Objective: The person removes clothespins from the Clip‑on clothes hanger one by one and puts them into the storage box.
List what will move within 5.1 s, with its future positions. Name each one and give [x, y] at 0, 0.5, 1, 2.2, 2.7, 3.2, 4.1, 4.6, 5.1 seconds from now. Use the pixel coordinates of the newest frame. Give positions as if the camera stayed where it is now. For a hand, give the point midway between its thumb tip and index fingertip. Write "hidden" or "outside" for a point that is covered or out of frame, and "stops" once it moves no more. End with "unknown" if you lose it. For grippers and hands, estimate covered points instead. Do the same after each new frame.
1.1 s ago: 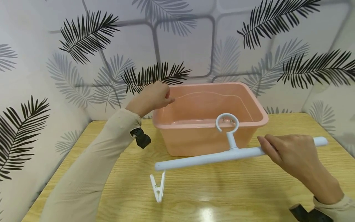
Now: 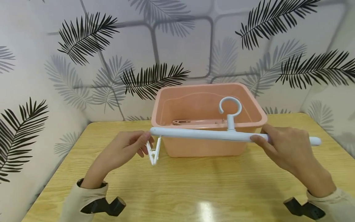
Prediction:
light blue clothes hanger: [233, 136] [226, 137] [226, 136] [228, 138] [227, 138] [227, 136] [228, 136] [229, 137] [231, 138]
white clothespin: [154, 152] [156, 164] [138, 156] [146, 161] [143, 163] [132, 157] [127, 145] [133, 132] [144, 126]
left hand: [155, 137] [162, 155] [150, 150] [150, 163] [151, 163] [141, 159] [137, 148] [140, 138] [150, 131]
right hand: [254, 138] [248, 140] [247, 139] [253, 143] [251, 142] [252, 140] [251, 141] [252, 141] [254, 143]

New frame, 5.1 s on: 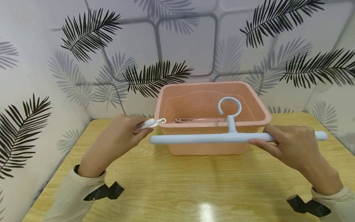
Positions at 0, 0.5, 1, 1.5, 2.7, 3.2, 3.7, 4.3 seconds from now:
light blue clothes hanger: [235, 137] [237, 139] [238, 140] [237, 140] [233, 142] [229, 144] [226, 151] [223, 161]
white clothespin: [148, 125] [159, 120] [169, 116] [175, 112] hidden hidden hidden hidden
left hand: [153, 130] [162, 127] [171, 123] [177, 117] [189, 128] [187, 149] [185, 153] [183, 161]
right hand: [258, 142] [260, 143] [262, 144] [263, 145] [259, 145] [256, 148] [249, 150] [248, 158]

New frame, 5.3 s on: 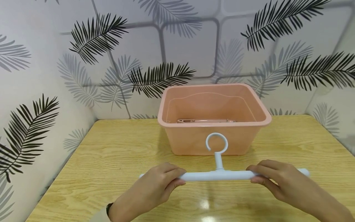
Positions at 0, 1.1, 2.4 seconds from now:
light blue clothes hanger: [221, 175] [216, 180] [215, 183]
left hand: [186, 174] [184, 181] [186, 182]
right hand: [246, 172] [237, 176] [236, 180]

